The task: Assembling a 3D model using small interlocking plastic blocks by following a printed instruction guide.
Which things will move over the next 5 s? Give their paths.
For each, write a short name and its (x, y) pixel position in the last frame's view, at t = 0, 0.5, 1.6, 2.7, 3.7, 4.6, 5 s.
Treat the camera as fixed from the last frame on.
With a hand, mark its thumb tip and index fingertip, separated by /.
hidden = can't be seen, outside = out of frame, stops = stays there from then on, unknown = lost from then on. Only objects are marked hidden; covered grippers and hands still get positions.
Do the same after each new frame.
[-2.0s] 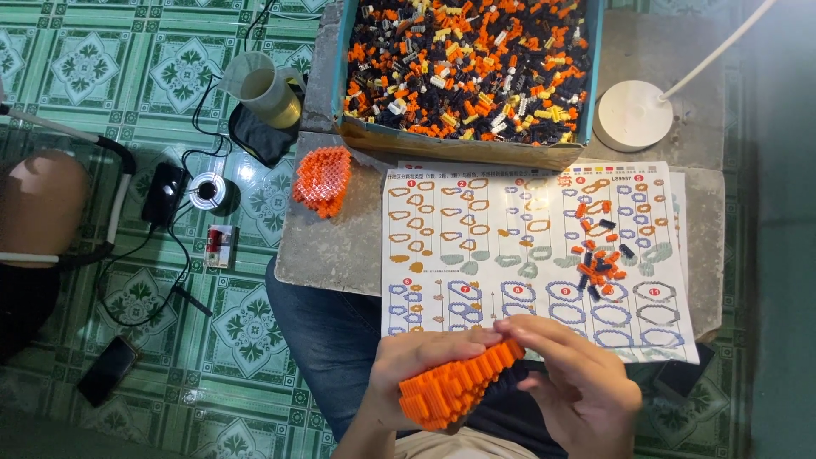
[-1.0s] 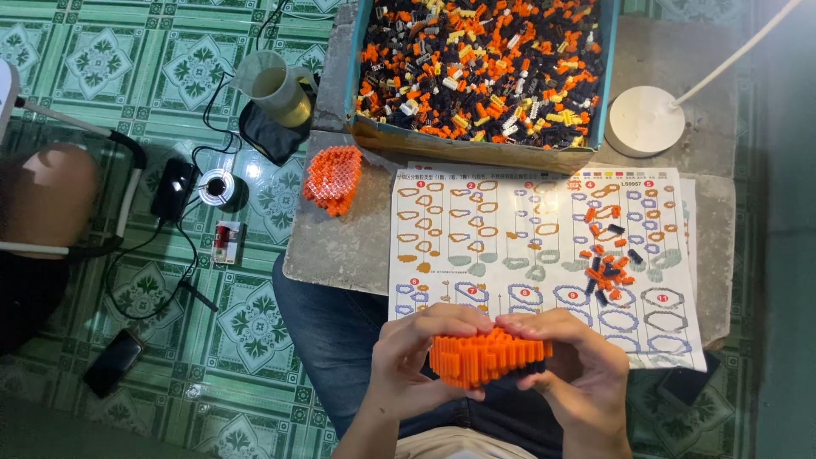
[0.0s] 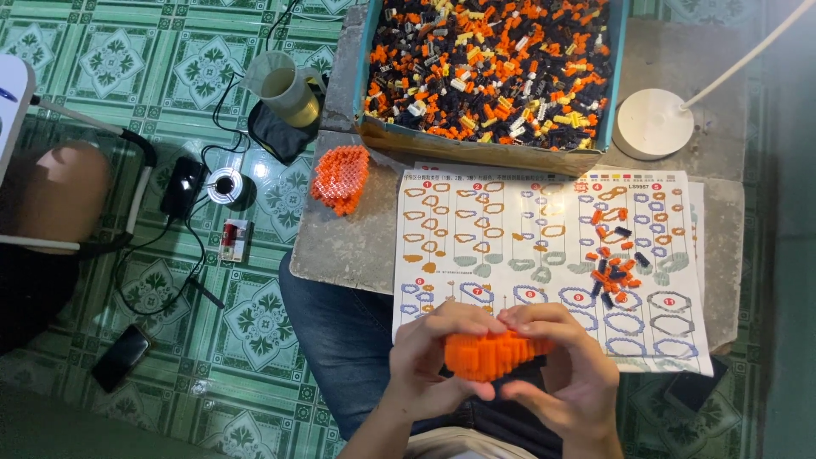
orange and navy hollow block assembly: (495, 356) (507, 355) (518, 342) (509, 361) (508, 361) (516, 349) (530, 313)
left hand: (495, 399)/(482, 333) (501, 375)/(494, 326) (523, 383)/(504, 311) (512, 391)/(507, 347) (515, 390)/(507, 336) (517, 375)/(507, 327) (515, 367)/(504, 278)
right hand: (501, 391)/(519, 332) (502, 377)/(521, 330) (550, 367)/(538, 317) (531, 386)/(528, 341) (517, 389)/(522, 340) (521, 385)/(533, 324) (565, 311)/(551, 286)

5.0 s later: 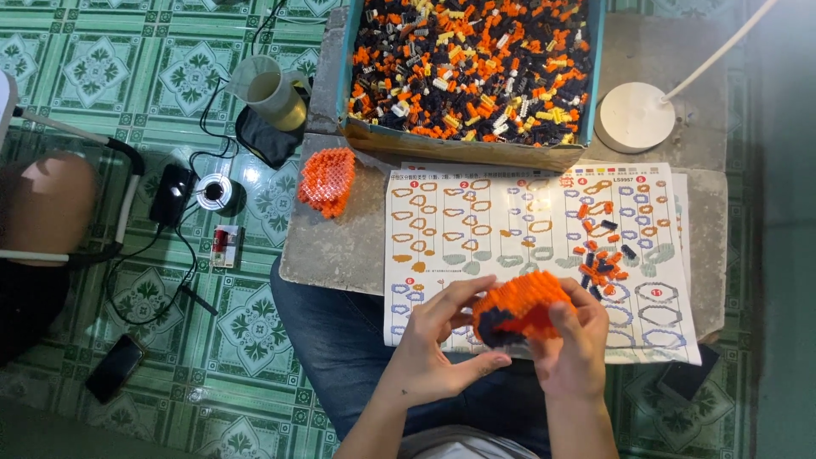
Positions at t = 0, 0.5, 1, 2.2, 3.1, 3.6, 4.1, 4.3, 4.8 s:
orange and navy hollow block assembly: (523, 310) (509, 301) (504, 314) (502, 353) (499, 361) (523, 303) (521, 310) (562, 309) (591, 317)
round orange block assembly: (326, 179) (326, 179) (326, 179) (326, 179) (326, 179) (332, 177) (376, 207) (422, 265) (431, 295)
left hand: (508, 364)/(496, 275) (497, 331)/(482, 268) (465, 341)/(461, 293) (469, 386)/(463, 332) (468, 398)/(471, 336) (359, 212)/(313, 171) (400, 244)/(381, 218) (437, 300)/(419, 272) (446, 331)/(427, 294)
right hand: (558, 306)/(544, 282) (507, 340)/(526, 258) (501, 351)/(513, 277) (512, 397)/(515, 321) (503, 385)/(515, 357) (530, 330)/(536, 300) (532, 350)/(536, 315) (564, 346)/(580, 317) (588, 352)/(610, 328)

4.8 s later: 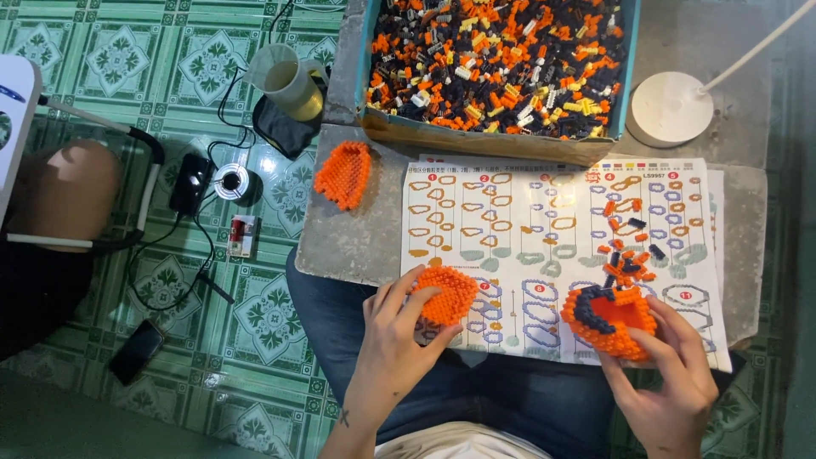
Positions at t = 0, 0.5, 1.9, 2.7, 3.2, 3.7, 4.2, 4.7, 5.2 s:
orange and navy hollow block assembly: (609, 320) (610, 327) (355, 265) (353, 250) (356, 245) (356, 240) (348, 238) stops
round orange block assembly: (442, 296) (468, 283) (523, 294) (541, 307) (536, 305) (535, 306) (502, 305) (448, 263) (430, 249)
left hand: (457, 330)/(438, 292) (490, 319)/(453, 258) (364, 300)/(332, 251) (362, 283)/(326, 245) (363, 276)/(330, 236) (359, 274)/(328, 233) (368, 275)/(334, 241) (453, 300)/(448, 275) (560, 332)/(576, 301)
right hand: (606, 356)/(630, 333) (607, 366)/(629, 341) (524, 335)/(535, 319) (541, 350)/(552, 331) (539, 350)/(548, 330) (538, 351)/(545, 331) (505, 344)/(513, 328) (556, 306)/(561, 277) (595, 285)/(604, 272)

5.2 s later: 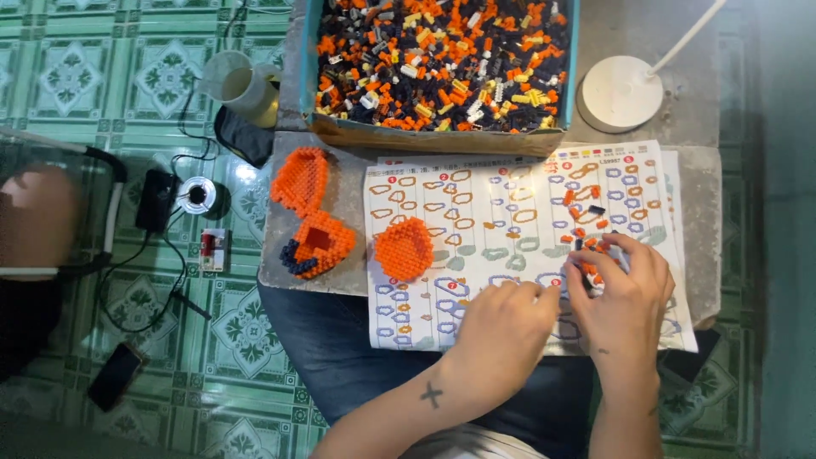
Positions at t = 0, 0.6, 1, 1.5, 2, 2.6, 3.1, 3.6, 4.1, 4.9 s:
small strip of orange blocks: hidden (498, 321) (459, 331) (431, 317) (429, 315) (458, 332) (466, 337) (467, 339) (466, 335) (460, 333)
left hand: (534, 322)/(548, 290) (493, 335)/(501, 300) (459, 343)/(460, 325) (429, 328)/(429, 314) (428, 327)/(430, 312) (452, 346)/(454, 328) (455, 350)/(458, 328) (457, 351)/(460, 330) (458, 349)/(460, 329) (464, 347)/(460, 328)
right hand: (569, 272)/(577, 258) (510, 333)/(514, 312) (516, 307)/(523, 293) (568, 257)/(572, 240) (543, 289)/(546, 270) (476, 344)/(483, 337) (474, 348)/(481, 342) (476, 349)/(481, 340) (477, 350)/(482, 338) (475, 347)/(474, 338)

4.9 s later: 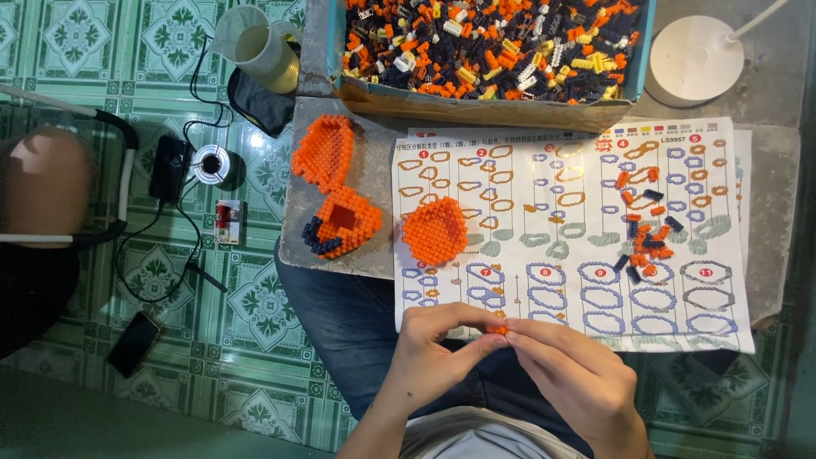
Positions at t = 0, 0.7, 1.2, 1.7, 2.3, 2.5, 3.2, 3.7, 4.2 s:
small strip of orange blocks: (498, 329) (481, 320) (474, 315) (480, 309) (487, 312) (487, 312) (490, 312) (489, 312) (496, 321)
left hand: (503, 345)/(500, 324) (480, 332)/(482, 313) (479, 330)/(476, 304) (481, 322)/(482, 304) (491, 329)/(488, 300) (490, 329)/(487, 299) (492, 329)/(490, 300) (492, 329)/(490, 303) (498, 338)/(498, 319)
right hand: (514, 345)/(515, 336) (647, 233)/(649, 217) (635, 227)/(641, 214) (565, 320)/(557, 293) (522, 330)/(514, 313) (516, 332)/(509, 315) (510, 330)/(507, 313) (507, 329)/(506, 315) (511, 342)/(519, 329)

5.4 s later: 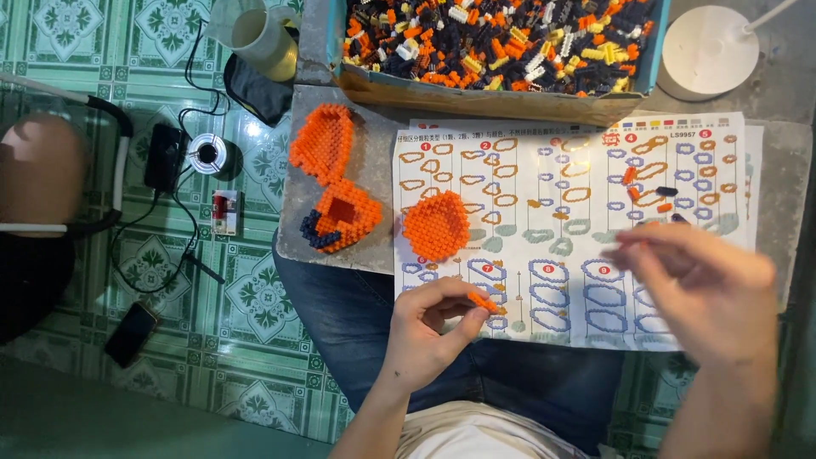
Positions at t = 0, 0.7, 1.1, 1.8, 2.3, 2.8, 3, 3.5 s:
small strip of orange blocks: (483, 302) (491, 307) (492, 306) (494, 308) (499, 312) (488, 305) (487, 304) (511, 292)
left hand: (484, 318)/(484, 300) (494, 328)/(489, 302) (492, 326)/(487, 306) (495, 327)/(490, 307) (493, 328)/(492, 308) (488, 321)/(490, 304) (488, 321)/(489, 300) (510, 311)/(517, 276)
right hand: (632, 261)/(633, 233) (531, 325)/(528, 308) (522, 327)/(518, 312) (513, 327)/(515, 312) (558, 315)/(560, 298) (691, 264)/(701, 244) (690, 267)/(699, 240) (635, 192)/(636, 168)

